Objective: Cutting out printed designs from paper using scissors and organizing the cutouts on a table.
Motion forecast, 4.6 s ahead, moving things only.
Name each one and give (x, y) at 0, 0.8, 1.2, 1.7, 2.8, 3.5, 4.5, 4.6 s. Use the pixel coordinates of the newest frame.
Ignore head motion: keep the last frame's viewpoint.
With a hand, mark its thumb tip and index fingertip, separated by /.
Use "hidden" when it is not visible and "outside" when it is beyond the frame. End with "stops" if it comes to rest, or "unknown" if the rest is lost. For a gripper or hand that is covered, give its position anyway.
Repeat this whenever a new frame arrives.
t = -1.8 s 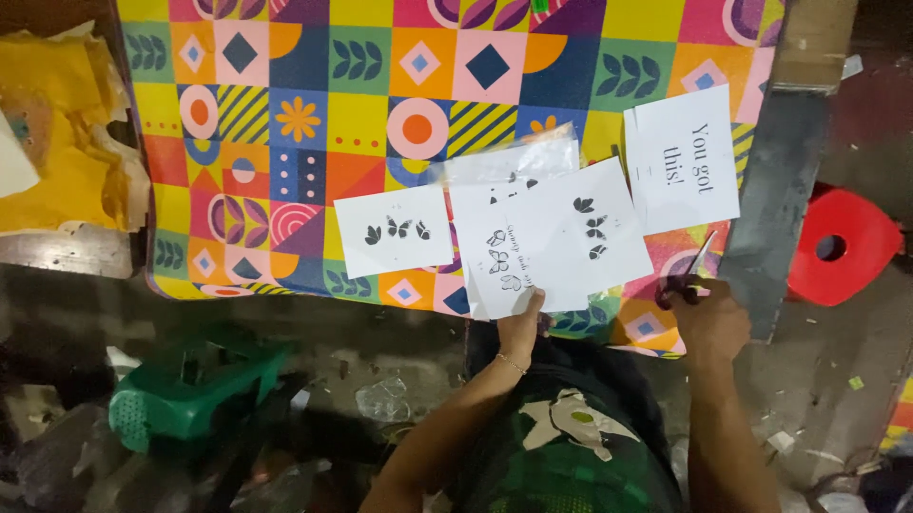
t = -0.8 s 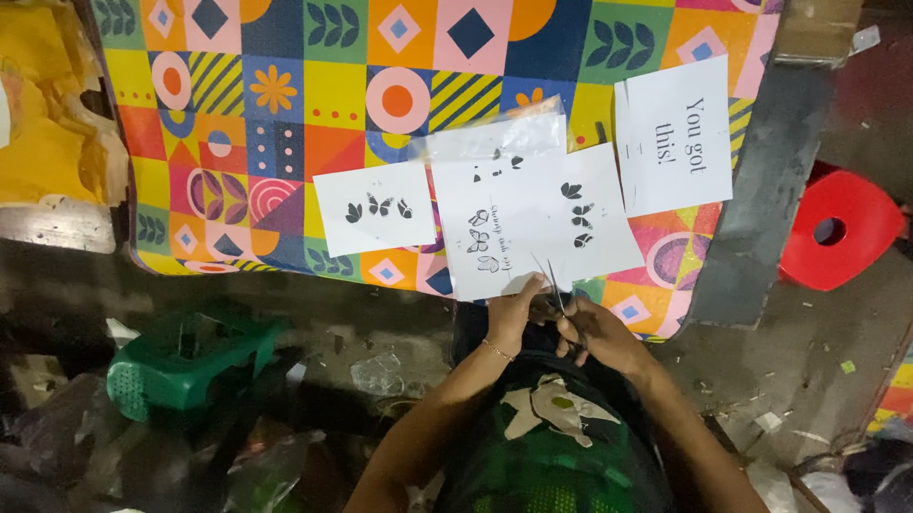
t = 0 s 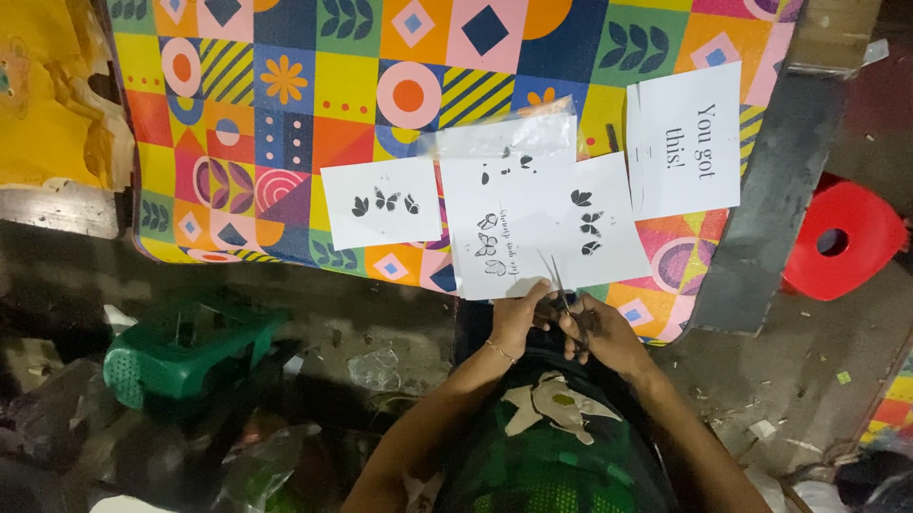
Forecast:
black-handled scissors: (564, 299) (562, 301) (560, 295) (560, 290) (568, 285) (572, 270) (583, 247) (582, 247)
paper with outlined butterflies and script text: (496, 242) (503, 245) (500, 245) (501, 243) (512, 250) (514, 252) (523, 251) (523, 251)
paper with solid black butterfly shapes: (589, 222) (597, 233) (595, 234) (596, 236) (609, 245) (613, 237) (619, 226) (617, 225)
left hand: (547, 284)/(543, 287) (541, 299)/(539, 309) (544, 295)/(534, 305) (547, 288)/(541, 298) (560, 301)/(552, 310) (566, 304)/(558, 306) (575, 308)/(569, 311) (573, 307)/(568, 309)
right hand: (559, 316)/(568, 323) (551, 309)/(561, 329) (555, 302)/(555, 319) (549, 296)/(551, 308) (558, 285)/(560, 304) (555, 276)/(567, 300) (560, 252)/(571, 277) (560, 253)/(572, 277)

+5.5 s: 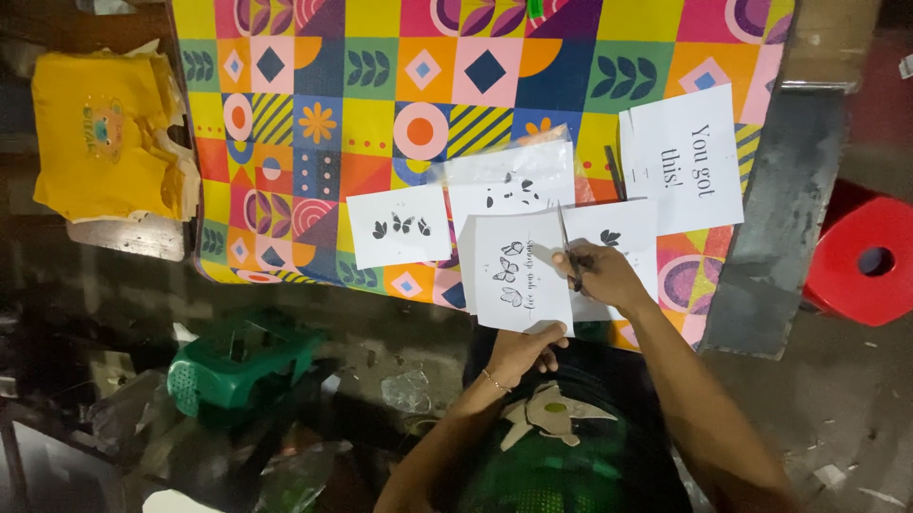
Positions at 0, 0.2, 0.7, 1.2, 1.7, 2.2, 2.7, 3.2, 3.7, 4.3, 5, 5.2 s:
black-handled scissors: (568, 249) (564, 247) (734, 275) (722, 293) stops
paper with outlined butterflies and script text: (518, 274) (516, 273) (535, 303) (593, 271) (587, 267) (603, 303) (380, 239) (376, 229) stops
paper with solid black butterfly shapes: (612, 239) (609, 238) (637, 285) (637, 285) (559, 259) (490, 236) (428, 215) (427, 215) hidden hidden hidden hidden
"You got this!" paper sheet: (683, 160) (683, 160) (683, 160) (683, 160) (683, 160) (683, 160) (683, 160) (683, 160) (683, 160) (683, 160) (680, 162) (733, 164)
large white sheet with small black marks: (511, 188) (511, 188) (511, 188) (511, 188) (511, 188) (511, 188) (511, 188) (511, 188) (506, 219) (517, 229) stops
clear plastic sleeve: (514, 145) (514, 145) (514, 145) (514, 145) (514, 145) (514, 145) (514, 145) (514, 145) (503, 118) (503, 151) stops
left hand: (564, 329)/(561, 335) (559, 329)/(559, 334) (508, 325)/(498, 320) (580, 231)/(592, 224) (580, 224)/(585, 214) (574, 252)/(576, 234) (333, 239)/(332, 239) (433, 214)/(429, 217) (453, 154)/(449, 108) (481, 213)/(476, 169) (580, 291)/(578, 246) (593, 303)/(590, 258)
right hand: (547, 251)/(565, 272) (546, 248)/(561, 271) (702, 290)/(747, 286) (697, 312)/(704, 304) (637, 274)/(660, 260) (645, 285)/(642, 272) (542, 261)/(571, 245) (535, 265)/(570, 233) (536, 271)/(573, 233) (673, 223)/(707, 203) (735, 199)/(755, 189) (793, 205)/(789, 207)

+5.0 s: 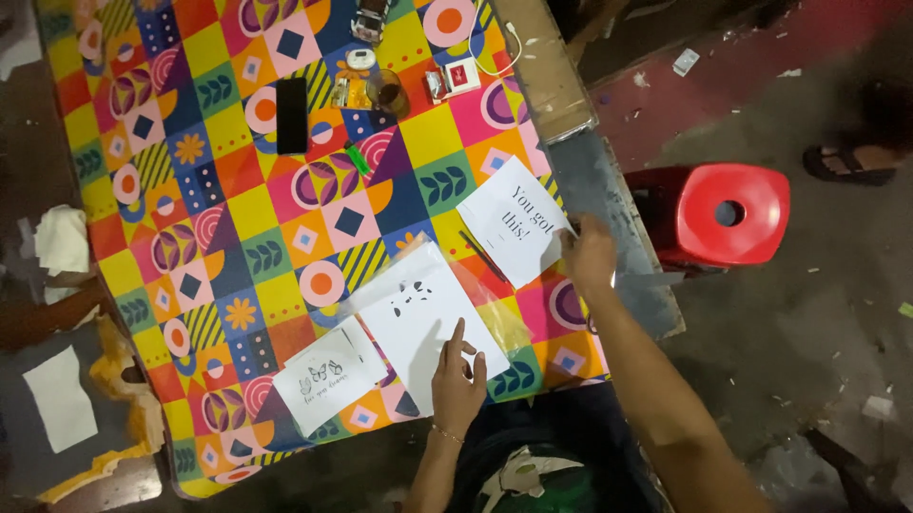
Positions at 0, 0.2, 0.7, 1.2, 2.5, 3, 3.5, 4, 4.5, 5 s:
black-handled scissors: (606, 300) (606, 300) (606, 300) (609, 305) (563, 323) stops
"You got this!" paper sheet: (519, 221) (548, 208) (534, 290) (464, 328) (452, 325) stops
left hand: (481, 356)/(461, 321) (493, 360)/(473, 326) (521, 320)/(514, 307) (454, 341)/(454, 335) unknown
right hand: (562, 231)/(571, 218) (593, 220)/(596, 221) (588, 287)/(587, 281) (598, 323)/(622, 312) (615, 408)/(629, 402) outside outside outside outside outside

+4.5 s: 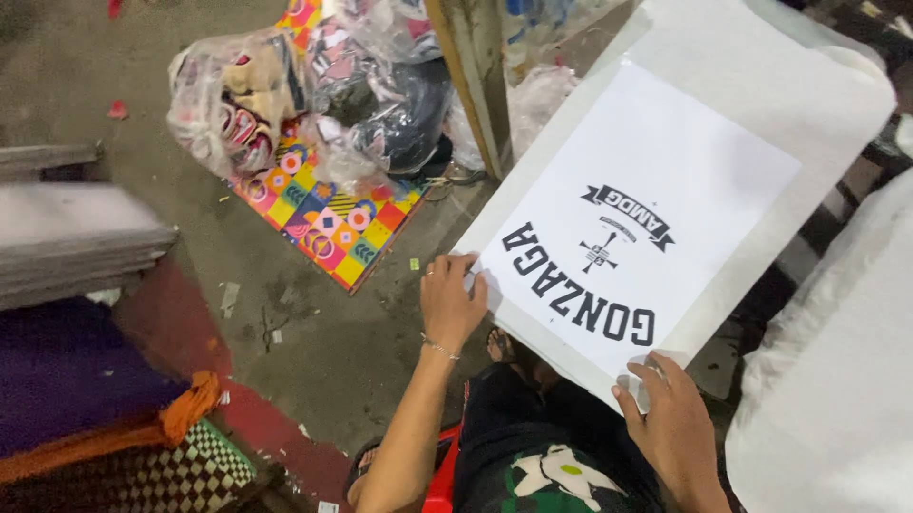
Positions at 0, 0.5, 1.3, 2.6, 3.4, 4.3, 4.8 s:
left hand: (480, 277)/(475, 259) (469, 282)/(467, 254) outside outside outside outside unknown
right hand: (619, 390)/(630, 368) (641, 379)/(648, 362) outside outside outside outside outside

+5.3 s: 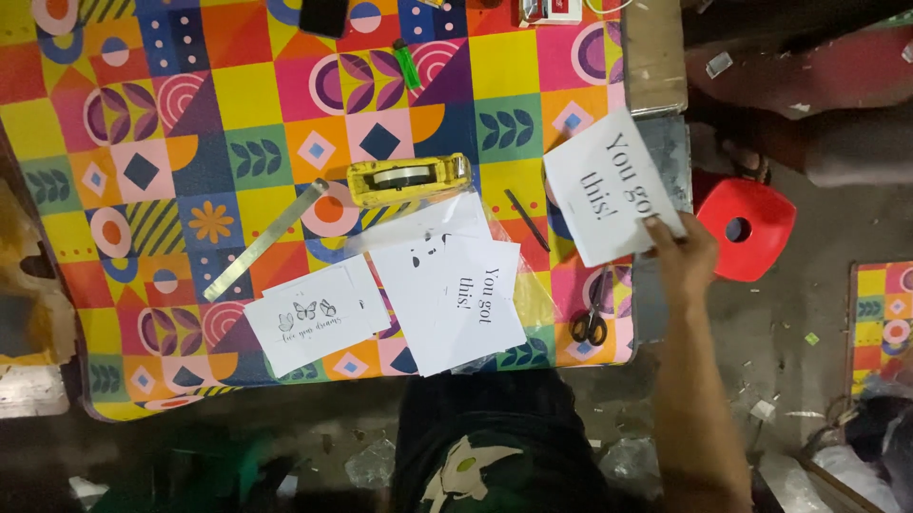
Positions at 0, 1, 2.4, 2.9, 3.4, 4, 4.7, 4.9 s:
"You got this!" paper sheet: (475, 294) (475, 294) (475, 294) (463, 302) (472, 294) (465, 304) (383, 351) (363, 356)
"You got this!" paper sheet: (612, 187) (446, 329) (326, 389) (326, 310) (327, 302) (355, 318) (355, 304) (342, 300)
right hand: (648, 221)/(655, 212) (508, 351)/(506, 332) (446, 338)/(448, 322) (478, 297)/(481, 245) (491, 284)/(496, 238) (491, 266)/(495, 258) (378, 312)/(378, 287) (356, 323)/(372, 287)

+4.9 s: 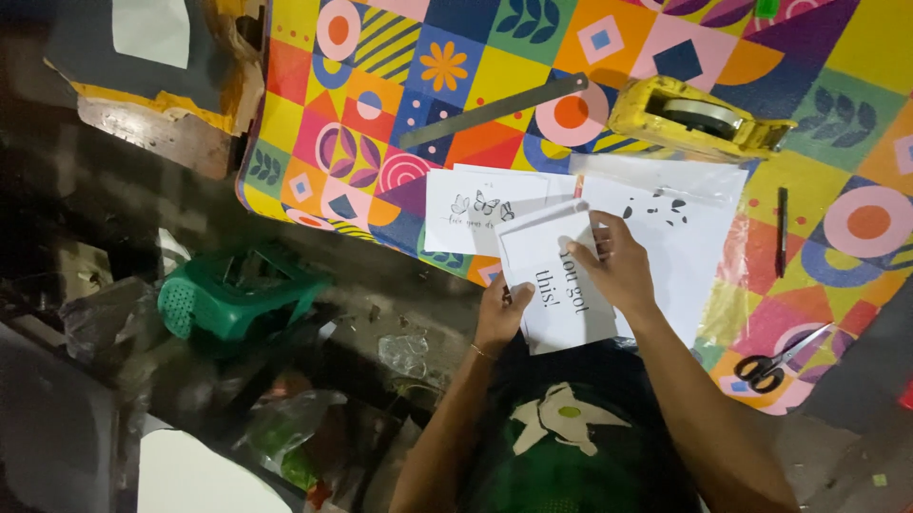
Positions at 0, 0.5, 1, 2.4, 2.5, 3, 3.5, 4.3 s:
"You got this!" paper sheet: (559, 282) (488, 221) stops
large white sheet with small black marks: (659, 249) (659, 249) (659, 249) (659, 249) (659, 249) (658, 279) (653, 296) (662, 296)
left hand: (535, 282)/(527, 281) (465, 249)/(465, 250) (572, 333)/(557, 315) (585, 324)/(583, 309) (586, 320)/(580, 309) (586, 329)/(586, 319) (577, 342)/(573, 326) (580, 336)/(579, 327)
right hand: (567, 247)/(590, 218) (633, 304)/(679, 278) (629, 312)/(719, 288) (595, 314)/(605, 301) (601, 321)/(604, 306) (610, 356)/(640, 310) (682, 348)/(710, 337) (718, 345)/(727, 341)

